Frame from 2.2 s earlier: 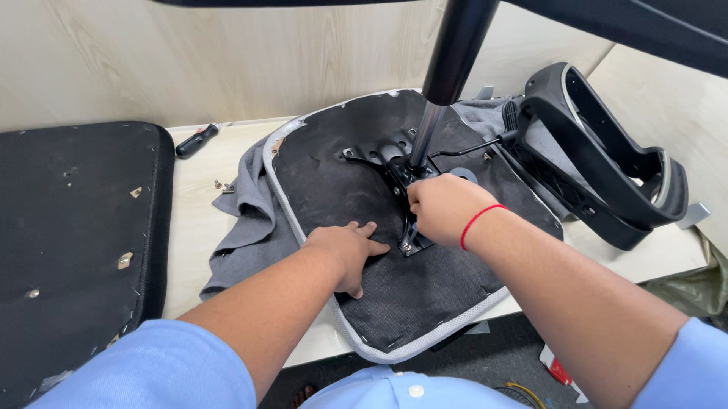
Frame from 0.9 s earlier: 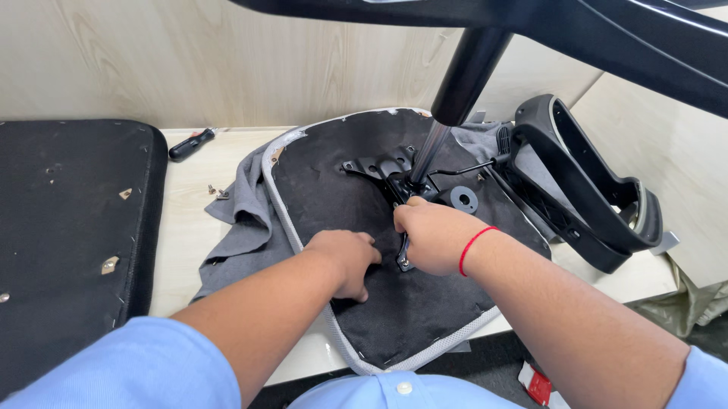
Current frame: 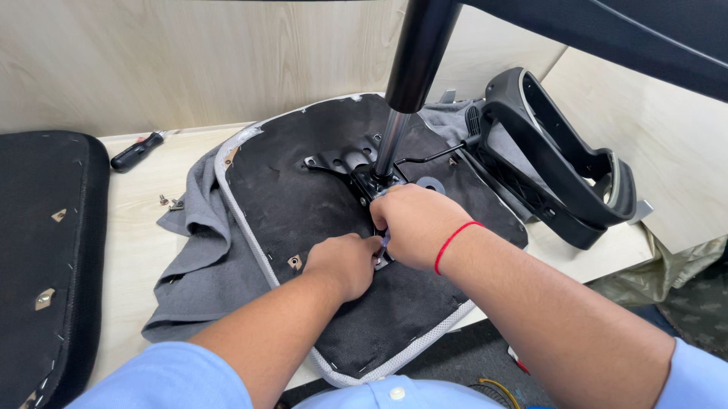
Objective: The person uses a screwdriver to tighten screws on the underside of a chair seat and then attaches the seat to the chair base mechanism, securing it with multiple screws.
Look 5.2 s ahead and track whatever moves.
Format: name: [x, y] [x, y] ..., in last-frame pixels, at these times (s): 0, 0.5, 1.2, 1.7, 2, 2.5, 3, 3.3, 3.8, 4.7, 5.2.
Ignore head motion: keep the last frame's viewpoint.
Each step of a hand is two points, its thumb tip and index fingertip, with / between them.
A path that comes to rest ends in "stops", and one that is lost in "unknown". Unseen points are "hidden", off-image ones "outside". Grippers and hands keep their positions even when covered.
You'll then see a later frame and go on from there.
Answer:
clear purple screwdriver: [384, 239] [385, 237] [501, 169] [464, 206] [462, 205] [465, 204] [452, 204] [450, 203] [454, 204] [463, 198] [464, 198]
left hand: [372, 256]/[378, 248] [374, 261]/[375, 252] [377, 264]/[376, 265] [379, 266]/[378, 264] [379, 267]/[380, 264] [382, 264]/[381, 262] stops
right hand: [393, 237]/[385, 228] [388, 222]/[389, 214] [527, 161]/[511, 165] [449, 217]/[447, 219] [448, 215]/[449, 219] [446, 213]/[450, 212] [437, 208]/[434, 204] [438, 210]/[435, 205] [443, 211]/[436, 207] [451, 207]/[442, 205] [449, 210]/[442, 211]

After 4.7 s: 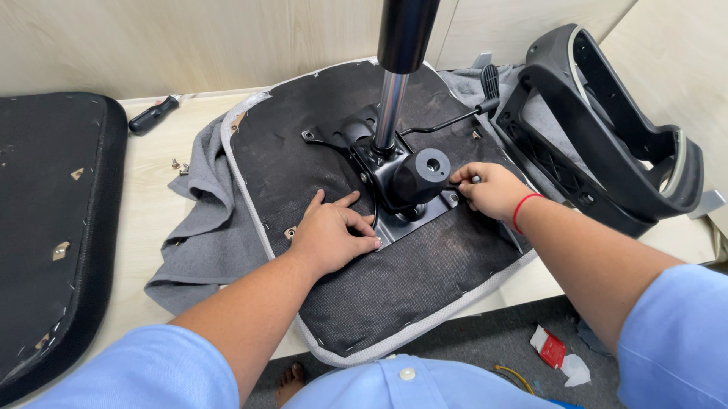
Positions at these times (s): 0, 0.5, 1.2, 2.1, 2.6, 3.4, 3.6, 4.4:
black chair seat with grey edge and metal mechanism: [377, 204] [377, 204] [377, 204] [377, 204] [360, 206] [349, 199] [346, 199] [365, 203]
clear purple screwdriver: [474, 180] [475, 180] [473, 183] [444, 222] [375, 216] [267, 206] [268, 204] [278, 204]
black star-shaped chair base with column: [409, 17] [409, 17] [409, 17] [409, 17] outside outside outside outside
left hand: [375, 246]/[372, 243] [376, 245]/[372, 241] [375, 244]/[374, 237] [308, 198]/[306, 193] [173, 184]/[175, 178] [165, 192]/[160, 172] [153, 181]/[170, 169] [191, 168]/[181, 167]
right hand: [460, 189]/[451, 186] [457, 192]/[450, 192] [455, 192]/[448, 193] [428, 232]/[445, 239] [325, 248]/[323, 223] [275, 223]/[265, 210] [278, 220]/[266, 212] [271, 229]/[277, 208]

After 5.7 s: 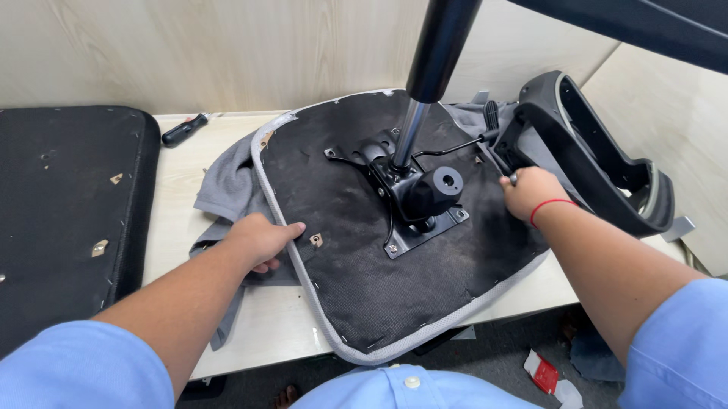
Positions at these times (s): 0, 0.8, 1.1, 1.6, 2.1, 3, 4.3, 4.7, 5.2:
black chair seat with grey edge and metal mechanism: [398, 218] [395, 219] [389, 220] [391, 218] [391, 217] [383, 218] [374, 215] stops
clear purple screwdriver: [510, 176] [509, 198] [499, 202] [500, 202] [500, 207] [486, 229] [419, 199] [421, 196] [468, 186]
black star-shaped chair base with column: [452, 17] [449, 15] [434, 20] [424, 14] [421, 29] [411, 24] outside outside outside
left hand: [301, 228]/[279, 246] [301, 226]/[293, 240] [288, 211]/[280, 224] [296, 222]/[290, 236] [300, 230]/[269, 240] [283, 208]/[248, 210] [418, 15]/[486, 28] outside/[402, 8] [303, 13]/[355, 45]
right hand: [500, 179]/[513, 188] [500, 203]/[509, 211] [493, 212]/[503, 219] [489, 208]/[495, 218] [489, 210]/[497, 217] [476, 238]/[487, 244] [411, 204]/[427, 202] [412, 204]/[426, 202] [455, 197]/[449, 195]

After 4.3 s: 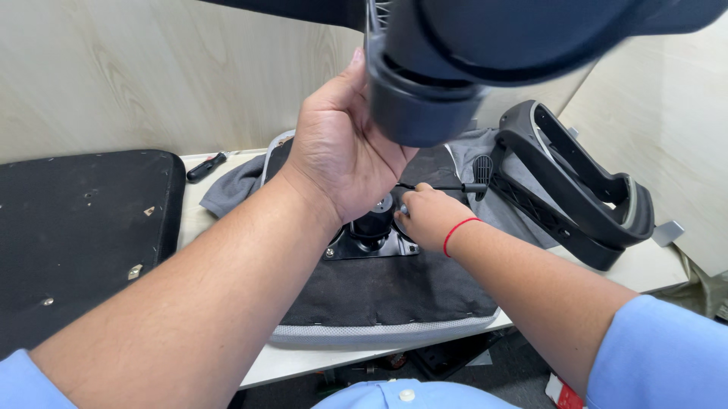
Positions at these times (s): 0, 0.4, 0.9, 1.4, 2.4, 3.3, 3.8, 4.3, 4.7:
clear purple screwdriver: [404, 210] [406, 208] [454, 201] [422, 229] [413, 237] stops
black star-shaped chair base with column: [421, 17] [398, 11] [392, 18] stops
left hand: [359, 52]/[403, 57] [308, 37]/[346, 48] [287, 58]/[326, 78] [373, 221]/[372, 213] [397, 273]/[398, 247] [397, 280]/[403, 243] [392, 272]/[402, 252] [387, 277]/[399, 258] [384, 291]/[400, 258]
right hand: [396, 214]/[412, 213] [398, 214]/[412, 214] [442, 211]/[437, 211] [415, 244]/[412, 239] [399, 244]/[415, 241] [411, 253]/[414, 241] stops

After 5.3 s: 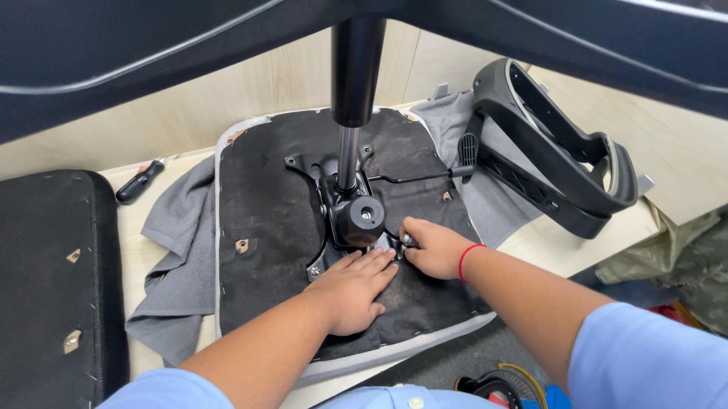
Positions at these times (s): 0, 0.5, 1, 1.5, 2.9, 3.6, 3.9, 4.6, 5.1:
clear purple screwdriver: [407, 240] [404, 239] [404, 239] [407, 238] [417, 211] [406, 222] [406, 221] [415, 218] [422, 233]
black star-shaped chair base with column: [361, 7] [361, 7] [361, 7] [361, 7] [361, 7] [361, 7] [361, 7] [361, 7] outside
small metal screws: [399, 256] [396, 253] [396, 252] [399, 248] [399, 245] [404, 253] [402, 256] [410, 257] [421, 261]
left hand: [381, 308]/[393, 266] [377, 310]/[393, 264] [380, 310]/[393, 265] [387, 307]/[402, 255] [395, 298]/[399, 248] [390, 309]/[401, 251] [392, 307]/[399, 251] [418, 225]/[412, 224] [460, 45]/[486, 58]
right hand: [409, 252]/[405, 238] [402, 251]/[397, 239] [399, 251]/[398, 242] [408, 250]/[402, 242] [417, 202]/[419, 185] [405, 210]/[415, 199] [412, 209]/[419, 201] [423, 214]/[422, 205] [425, 220]/[423, 214]

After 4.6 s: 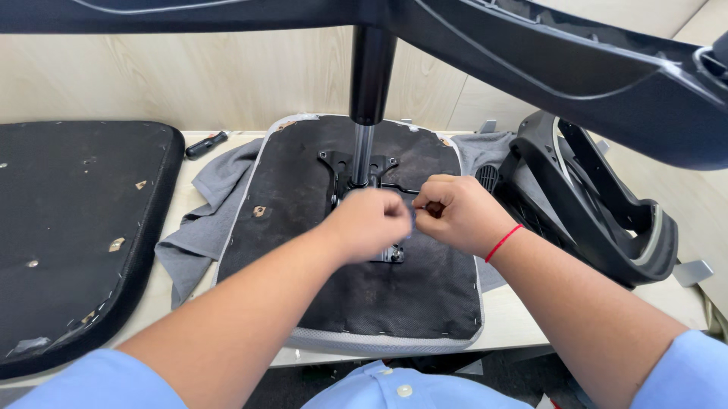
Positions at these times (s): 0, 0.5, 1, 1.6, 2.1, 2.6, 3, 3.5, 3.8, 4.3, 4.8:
clear purple screwdriver: [409, 219] [411, 233] [409, 231] [407, 236] [405, 231] [402, 230] [403, 231] [397, 235] [404, 237] [405, 235] [404, 221]
black star-shaped chair base with column: [377, 11] outside outside [386, 15] stops
left hand: [410, 225]/[407, 226] [448, 52]/[478, 70] [467, 55]/[488, 63] [389, 277]/[390, 247] [373, 304]/[382, 260] [370, 314]/[385, 259] [366, 316]/[385, 262] unknown
right hand: [418, 217]/[420, 209] [416, 221]/[417, 216] [412, 226]/[416, 221] [405, 219]/[412, 217] [400, 220]/[406, 216] [403, 214]/[403, 205] [401, 218]/[413, 217] [396, 223]/[406, 224] [402, 221]/[415, 223] [401, 220]/[418, 222] [398, 214]/[410, 213]

